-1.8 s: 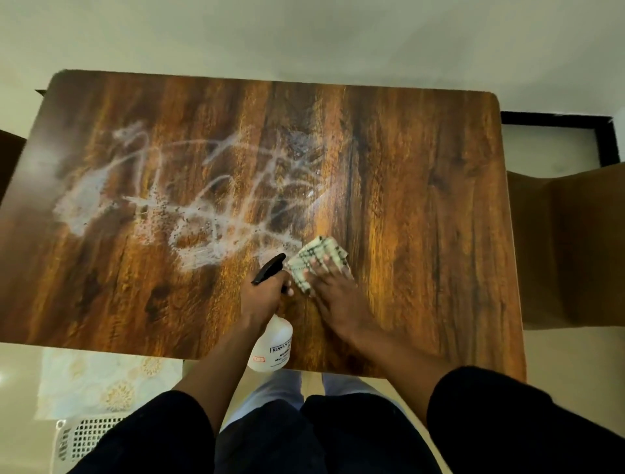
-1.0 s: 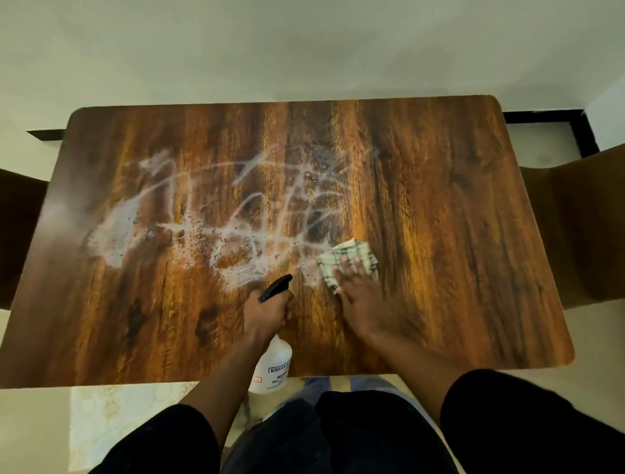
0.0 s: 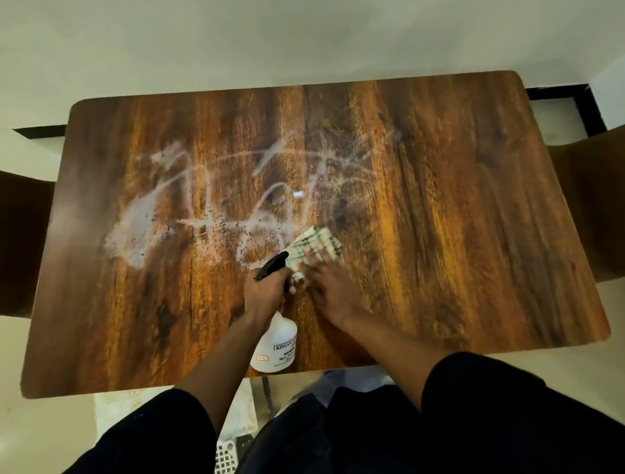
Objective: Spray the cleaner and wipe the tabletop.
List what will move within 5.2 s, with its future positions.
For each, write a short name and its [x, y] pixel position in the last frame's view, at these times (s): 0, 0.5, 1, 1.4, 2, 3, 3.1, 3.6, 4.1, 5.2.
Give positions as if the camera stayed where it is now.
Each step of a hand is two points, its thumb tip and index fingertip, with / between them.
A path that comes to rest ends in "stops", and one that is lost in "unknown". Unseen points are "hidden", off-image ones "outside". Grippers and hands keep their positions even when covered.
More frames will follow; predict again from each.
white spray bottle with black nozzle: [275, 339] [287, 317] [299, 288] [314, 263] [328, 244] [309, 241] [306, 244] [284, 246] [253, 250] [238, 290]
checkered cloth: [312, 250] [368, 192] [325, 211] [372, 145] [351, 185] [335, 139] [340, 142] [339, 134] [288, 140] [326, 168]
left hand: [288, 273]/[293, 279] [299, 253]/[303, 263] [303, 228]/[309, 233] [322, 207]/[327, 207] [335, 188]/[335, 191] [299, 187]/[299, 174] [300, 188]/[301, 179] [280, 191]/[280, 181] [252, 193]/[248, 179] [240, 230]/[242, 224]
right hand: [310, 282]/[300, 258] [367, 215]/[361, 191] [323, 243]/[313, 219] [374, 169]/[367, 145] [349, 216]/[339, 197] [337, 161]/[325, 140] [344, 161]/[333, 142] [337, 157]/[331, 129] [293, 161]/[283, 140] [320, 187]/[318, 167]

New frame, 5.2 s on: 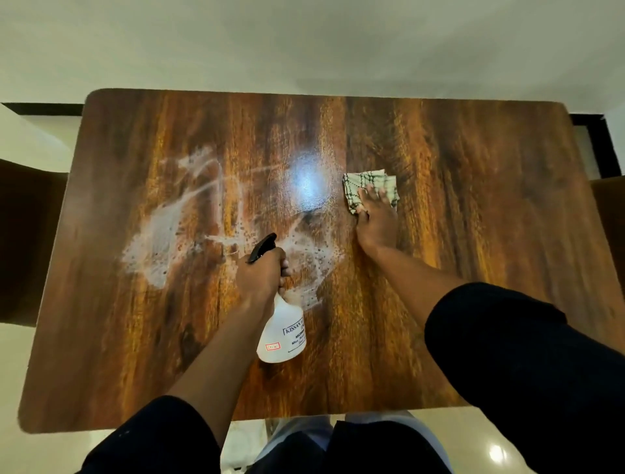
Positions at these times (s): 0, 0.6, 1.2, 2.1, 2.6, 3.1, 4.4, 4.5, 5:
white spray bottle with black nozzle: [282, 328] [274, 367] [277, 389] [277, 413] [286, 428] [307, 442] [255, 423] [249, 419] [238, 402]
checkered cloth: [370, 191] [287, 215] [360, 229] [366, 263] [313, 293] [341, 273] [262, 306] [274, 277] [289, 235]
left hand: [283, 258]/[292, 255] [276, 290]/[280, 290] [282, 309]/[287, 310] [286, 329]/[291, 329] [279, 339]/[286, 348] [288, 354]/[298, 358] [239, 340]/[250, 347] [237, 336]/[246, 344] [227, 322]/[236, 329]
right hand: [362, 211]/[361, 188] [294, 238]/[281, 214] [348, 252]/[349, 225] [357, 291]/[352, 261] [321, 328]/[310, 302] [343, 307]/[329, 285] [279, 338]/[259, 323] [285, 309]/[270, 293] [289, 260]/[279, 243]

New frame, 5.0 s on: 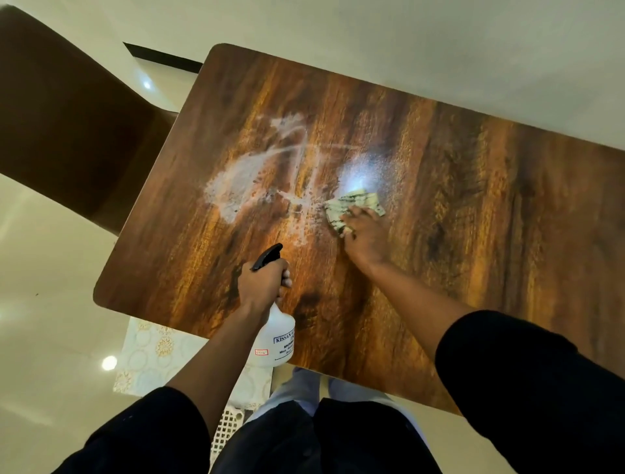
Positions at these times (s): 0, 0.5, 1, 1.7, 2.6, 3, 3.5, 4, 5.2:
white spray bottle with black nozzle: [273, 334] [260, 326] [247, 317] [228, 308] [187, 295] [179, 299] [183, 298] [187, 296] [286, 261]
checkered cloth: [353, 209] [312, 225] [302, 205] [325, 173] [236, 161] [171, 212] [223, 150] [213, 218] [331, 163]
left hand: [283, 265]/[288, 273] [269, 258]/[271, 266] [256, 251]/[260, 258] [232, 243]/[234, 251] [188, 229]/[192, 232] [175, 231]/[180, 238] [180, 233]/[185, 238] [184, 231]/[190, 237] [297, 201]/[300, 201]
right hand: [346, 232]/[341, 214] [314, 250]/[305, 232] [298, 230]/[291, 211] [317, 193]/[318, 175] [239, 185]/[226, 168] [189, 242]/[175, 229] [224, 173]/[215, 157] [232, 244]/[214, 233] [338, 195]/[328, 171]

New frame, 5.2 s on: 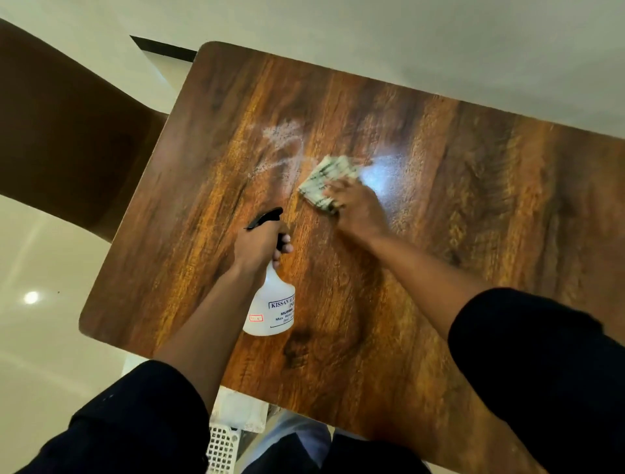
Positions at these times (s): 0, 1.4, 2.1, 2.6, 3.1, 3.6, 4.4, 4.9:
white spray bottle with black nozzle: [270, 300] [252, 299] [227, 270] [220, 253] [210, 259] [212, 265] [181, 309] [176, 338]
checkered cloth: [328, 181] [287, 164] [344, 147] [309, 125] [241, 135] [277, 119] [311, 129] [196, 226]
left hand: [285, 230]/[288, 231] [254, 227]/[258, 233] [232, 198]/[233, 183] [225, 181]/[229, 182] [219, 191]/[219, 198] [219, 195]/[220, 203] [179, 239]/[183, 247] [177, 262]/[182, 272]
right hand: [336, 216]/[325, 189] [282, 195]/[279, 176] [340, 171]/[340, 148] [305, 148]/[302, 124] [251, 154]/[236, 139] [278, 146]/[269, 123] [309, 150]/[304, 128] [214, 252]/[187, 238]

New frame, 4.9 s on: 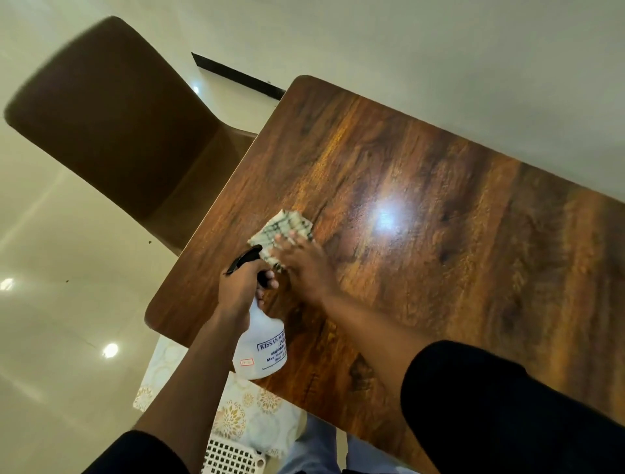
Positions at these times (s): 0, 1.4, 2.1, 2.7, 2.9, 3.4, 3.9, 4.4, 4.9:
white spray bottle with black nozzle: [260, 342] [228, 383] [264, 402] [341, 465] outside outside outside outside outside
checkered cloth: [280, 236] [242, 222] [274, 289] [402, 307] [354, 363] [480, 375] [362, 410] [347, 421] [450, 472]
left hand: [267, 266]/[272, 277] [215, 303]/[224, 309] [267, 318]/[275, 329] [348, 373]/[354, 384] [344, 396]/[350, 408] [388, 438]/[392, 451] [335, 460]/[340, 473] outside outside
right hand: [292, 263]/[269, 245] [251, 247]/[234, 226] [285, 327]/[267, 306] [402, 340]/[390, 309] [353, 410]/[339, 385] [480, 408]/[472, 375] [369, 453]/[346, 422] [361, 459]/[336, 431] outside

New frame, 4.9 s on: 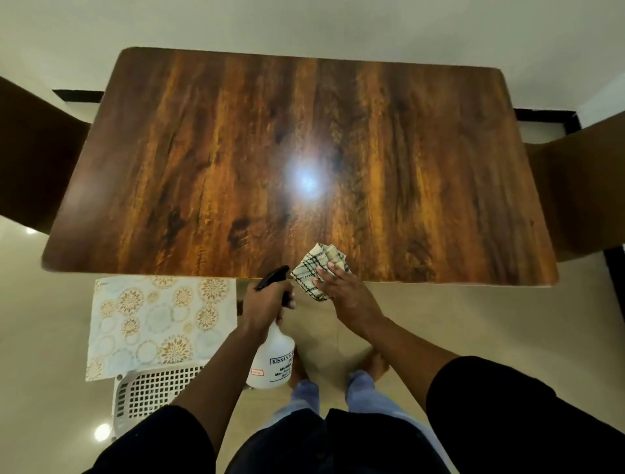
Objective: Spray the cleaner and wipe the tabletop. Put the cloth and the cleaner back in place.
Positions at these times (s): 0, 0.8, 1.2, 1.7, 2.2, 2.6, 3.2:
white spray bottle with black nozzle: [271, 354] [394, 339] [428, 336] [468, 315] [465, 301] [441, 317] [289, 334]
checkered cloth: [319, 270] [473, 274] [437, 275] [534, 278] [589, 276] [557, 240] [336, 248]
left hand: [288, 289]/[292, 297] [395, 279]/[399, 283] [425, 275]/[426, 282] [471, 264]/[471, 271] [469, 253]/[469, 260] [443, 259]/[443, 264] [274, 269]/[281, 273]
right hand: [341, 298]/[315, 280] [483, 302]/[466, 283] [444, 310]/[424, 289] [533, 302]/[522, 287] [589, 289]/[589, 282] [564, 250]/[564, 237] [358, 251]/[342, 241]

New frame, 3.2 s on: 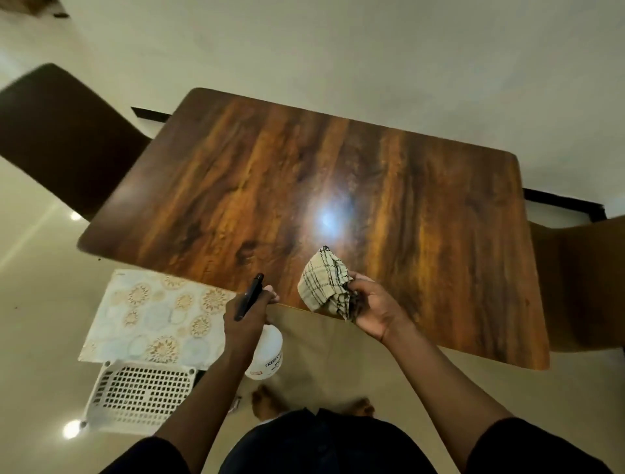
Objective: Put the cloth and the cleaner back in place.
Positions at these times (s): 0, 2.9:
white spray bottle with black nozzle: [264, 349] [158, 389]
checkered cloth: [327, 283] [166, 337]
right hand: [346, 290]/[335, 278] [170, 337]/[166, 331]

